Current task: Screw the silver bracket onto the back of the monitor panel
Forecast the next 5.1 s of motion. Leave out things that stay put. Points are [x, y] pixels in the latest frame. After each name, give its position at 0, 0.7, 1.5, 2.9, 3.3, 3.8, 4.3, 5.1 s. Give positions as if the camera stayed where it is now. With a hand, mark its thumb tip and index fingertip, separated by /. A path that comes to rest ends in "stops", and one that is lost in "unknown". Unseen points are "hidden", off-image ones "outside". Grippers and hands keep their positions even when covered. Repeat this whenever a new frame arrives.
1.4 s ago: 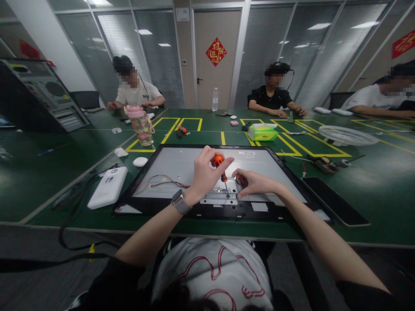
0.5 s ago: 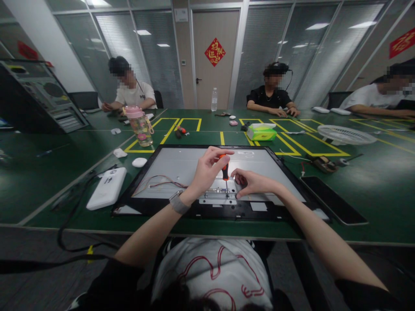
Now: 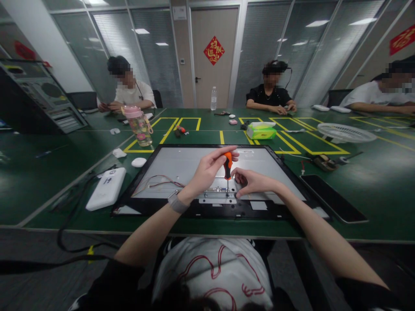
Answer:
left hand: [229, 157]/[238, 149] [224, 155]/[237, 149] [230, 158]/[234, 156] [228, 155]/[233, 157] [230, 157]/[231, 158] [231, 158]/[223, 156] [228, 156]/[231, 157] [229, 157]/[234, 154]

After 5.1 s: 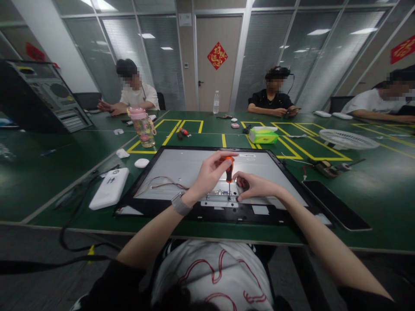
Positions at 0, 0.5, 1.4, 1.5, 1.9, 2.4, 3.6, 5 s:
orange and black screwdriver: [229, 175] [226, 175] [226, 175] [227, 174] [229, 174] [211, 164] [203, 172] [204, 173]
left hand: [232, 160]/[237, 157] [233, 161]/[235, 158] [233, 162]/[230, 161] [230, 160]/[233, 158] [231, 160]/[238, 154] [211, 155]/[208, 141] [202, 153]/[210, 154] [202, 155]/[212, 151]

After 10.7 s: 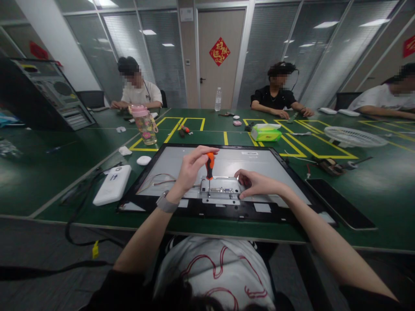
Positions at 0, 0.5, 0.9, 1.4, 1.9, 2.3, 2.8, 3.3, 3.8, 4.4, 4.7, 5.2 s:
orange and black screwdriver: [209, 171] [207, 172] [207, 171] [208, 171] [205, 170] [206, 170] [208, 172] [210, 174] [208, 173] [200, 165] stops
left hand: [210, 155]/[219, 153] [211, 158]/[217, 154] [210, 155]/[216, 153] [206, 153]/[217, 152] [204, 150]/[214, 149] [204, 151]/[213, 145] [212, 158]/[220, 154] [219, 165]/[222, 156] [217, 163]/[219, 154] [207, 151]/[206, 143] stops
right hand: [238, 199]/[236, 182] [239, 199]/[236, 181] [238, 199]/[236, 181] [238, 199]/[236, 182] [239, 199]/[236, 182] [238, 199]/[236, 182] [238, 199]/[235, 181] [238, 199]/[235, 181] [235, 185]/[231, 170] [210, 196]/[207, 198] [210, 195]/[209, 197] [209, 195]/[211, 197]

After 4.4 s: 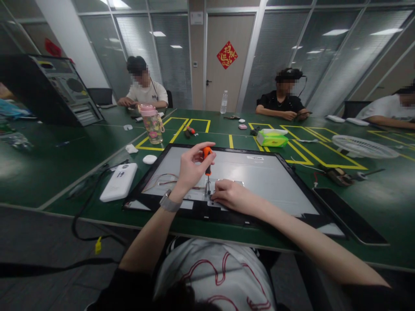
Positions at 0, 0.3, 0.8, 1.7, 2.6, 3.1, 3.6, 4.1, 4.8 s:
orange and black screwdriver: [208, 168] [208, 167] [209, 168] [216, 174] [217, 177] [215, 174] [217, 174] [218, 175] [216, 173]
left hand: [216, 154]/[215, 146] [217, 154]/[215, 145] [217, 154]/[216, 145] [225, 164]/[224, 155] [227, 167]/[230, 162] [221, 159]/[226, 159] [219, 159]/[228, 156] [224, 163]/[229, 155] [215, 154]/[225, 153]
right hand: [215, 198]/[211, 200] [215, 198]/[214, 200] [214, 198]/[216, 200] [216, 199]/[217, 202] [221, 196]/[225, 193] [245, 196]/[240, 183] [244, 199]/[239, 184] stops

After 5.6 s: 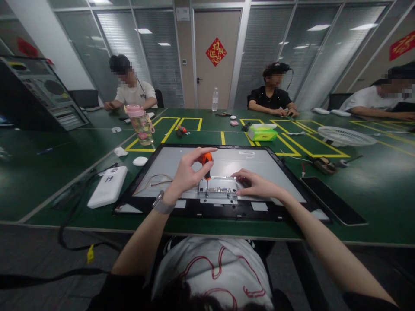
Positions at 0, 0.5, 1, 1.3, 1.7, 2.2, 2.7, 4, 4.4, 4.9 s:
orange and black screwdriver: [207, 172] [208, 168] [202, 163] [201, 164] [199, 163] [194, 162] [194, 160] [204, 170] stops
left hand: [212, 163]/[218, 151] [210, 157]/[210, 145] [201, 150]/[199, 139] [201, 150]/[199, 140] [199, 149]/[197, 139] [195, 146]/[193, 137] [193, 145]/[190, 137] [208, 159]/[212, 152] [210, 163]/[215, 156] [205, 154]/[216, 155]
right hand: [236, 194]/[231, 180] [236, 194]/[230, 179] [231, 194]/[227, 193] [229, 196]/[225, 199] [223, 195]/[222, 197] [204, 194]/[209, 197] [206, 197]/[211, 197] [208, 196]/[212, 199] [212, 194]/[212, 197] [237, 179]/[234, 174]

